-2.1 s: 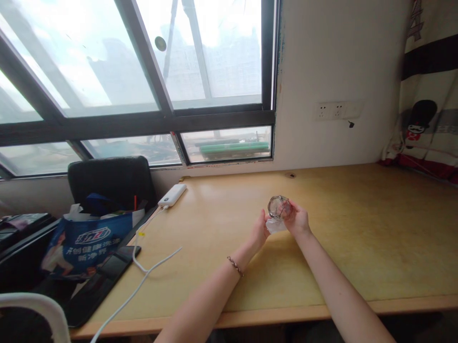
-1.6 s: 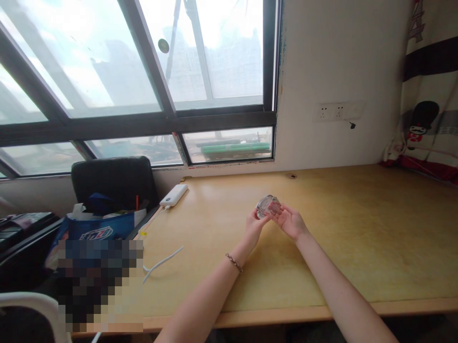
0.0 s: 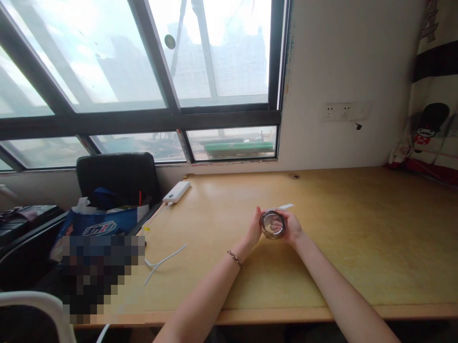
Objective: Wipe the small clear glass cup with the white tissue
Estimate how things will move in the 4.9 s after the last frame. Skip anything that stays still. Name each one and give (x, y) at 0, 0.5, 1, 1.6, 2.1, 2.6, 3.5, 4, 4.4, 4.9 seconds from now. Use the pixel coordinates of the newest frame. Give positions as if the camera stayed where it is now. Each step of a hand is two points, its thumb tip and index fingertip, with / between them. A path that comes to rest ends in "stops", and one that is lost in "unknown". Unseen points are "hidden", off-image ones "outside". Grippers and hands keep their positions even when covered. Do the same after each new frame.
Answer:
small clear glass cup: (273, 224) (287, 208) (289, 208) (283, 210) (275, 224) (279, 213) (289, 206) (286, 213) stops
white tissue: (279, 210) (274, 210) (275, 205) (274, 202) (279, 208) (272, 207) (274, 203) (284, 202) (280, 204) (279, 225)
left hand: (259, 207)/(274, 212) (265, 211)/(278, 206) (282, 224)/(279, 208) (271, 213)/(276, 204) (265, 209)/(277, 211) (267, 208)/(276, 206) (296, 240)/(281, 212) (293, 235)/(287, 211) (279, 220)/(282, 210) (273, 215)/(283, 219)
right hand: (276, 211)/(274, 214) (296, 206)/(295, 208) (299, 206)/(296, 204) (291, 203)/(290, 206) (277, 210)/(277, 214) (288, 206)/(287, 206) (298, 202)/(294, 202) (296, 203)/(285, 204) unknown

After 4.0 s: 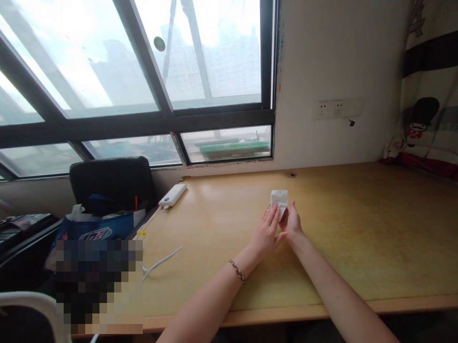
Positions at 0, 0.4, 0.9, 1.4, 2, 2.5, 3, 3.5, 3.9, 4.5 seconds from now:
small clear glass cup: (282, 212) (282, 212) (281, 211) (280, 213) (285, 210) (280, 213) (280, 213) (267, 209) (268, 206) (270, 202)
white tissue: (279, 201) (275, 204) (274, 224) (271, 214) (271, 221) (270, 218) (268, 220) (266, 221) (262, 218) (263, 218)
left hand: (288, 234)/(282, 210) (274, 219)/(277, 210) (268, 215)/(279, 219) (266, 215)/(274, 209) (264, 213)/(276, 214) (264, 211)/(278, 213) unknown

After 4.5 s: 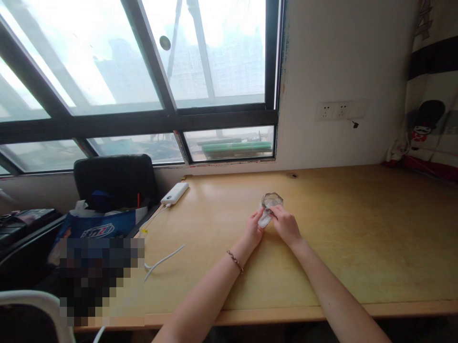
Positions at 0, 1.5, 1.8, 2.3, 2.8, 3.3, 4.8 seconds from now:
small clear glass cup: (273, 203) hidden (327, 191) stops
white tissue: (265, 218) (269, 208) (271, 208) (274, 213) (273, 217) stops
left hand: (263, 211)/(266, 210) (263, 209)/(264, 207) (267, 213)/(268, 207) (269, 214)/(271, 217) (263, 217)/(265, 214) (266, 221)/(271, 226) (275, 220)/(278, 225)

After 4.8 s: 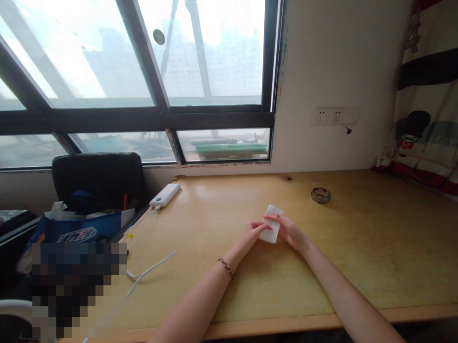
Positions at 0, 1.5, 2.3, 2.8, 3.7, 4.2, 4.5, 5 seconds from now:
white tissue: (271, 224) (270, 216) (276, 217) (321, 216) (334, 221) stops
left hand: (269, 225)/(272, 230) (264, 218)/(264, 214) (270, 232)/(277, 230) (272, 232)/(278, 231) (272, 232)/(275, 226) (267, 222)/(267, 212) (274, 227)/(278, 223) (274, 226)/(278, 226)
right hand: (279, 215)/(267, 217) (280, 217)/(281, 200) (273, 228)/(266, 221) (305, 220)/(305, 223) (311, 213)/(309, 216) (265, 230)/(260, 215) (270, 226)/(260, 225) (268, 226)/(260, 225)

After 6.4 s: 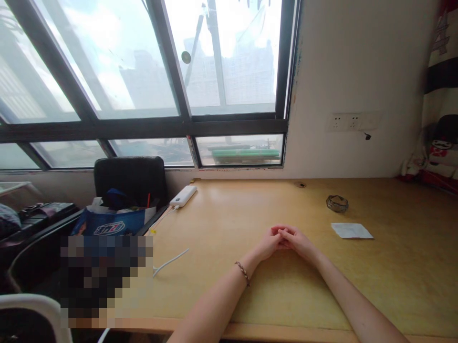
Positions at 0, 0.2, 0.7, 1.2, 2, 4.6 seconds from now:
small clear glass cup: (337, 203) (337, 203) (337, 203) (337, 203) (337, 203) (302, 192)
white tissue: (351, 231) (351, 231) (351, 231) (351, 231) (351, 231) (277, 228)
left hand: (288, 232)/(291, 232) (287, 232)/(291, 232) (287, 232)/(291, 231) (287, 232)/(290, 231) (288, 231)/(291, 232) (302, 202)/(304, 198)
right hand: (280, 232)/(273, 229) (280, 232)/(273, 229) (280, 232)/(273, 229) (280, 232)/(273, 229) (280, 232)/(272, 228) (268, 258)/(262, 240)

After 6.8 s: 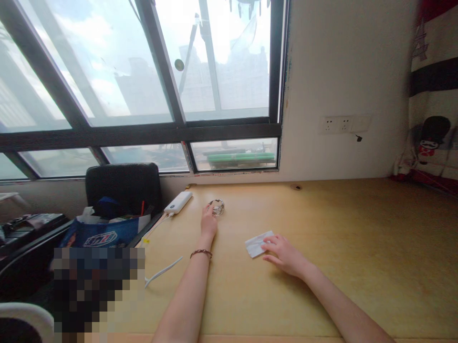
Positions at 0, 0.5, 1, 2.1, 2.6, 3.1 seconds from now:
white tissue: (260, 244) (266, 235) (258, 234) (205, 237) stops
left hand: (213, 215)/(215, 205) (281, 245)/(289, 234) (268, 244)/(268, 231) (251, 229)/(258, 227) (276, 229)/(279, 238) (278, 229)/(279, 240)
right hand: (265, 258)/(262, 251) (275, 250)/(270, 242) (283, 241)/(282, 236) (279, 231)/(276, 238) (272, 229)/(265, 242) (272, 232)/(267, 245)

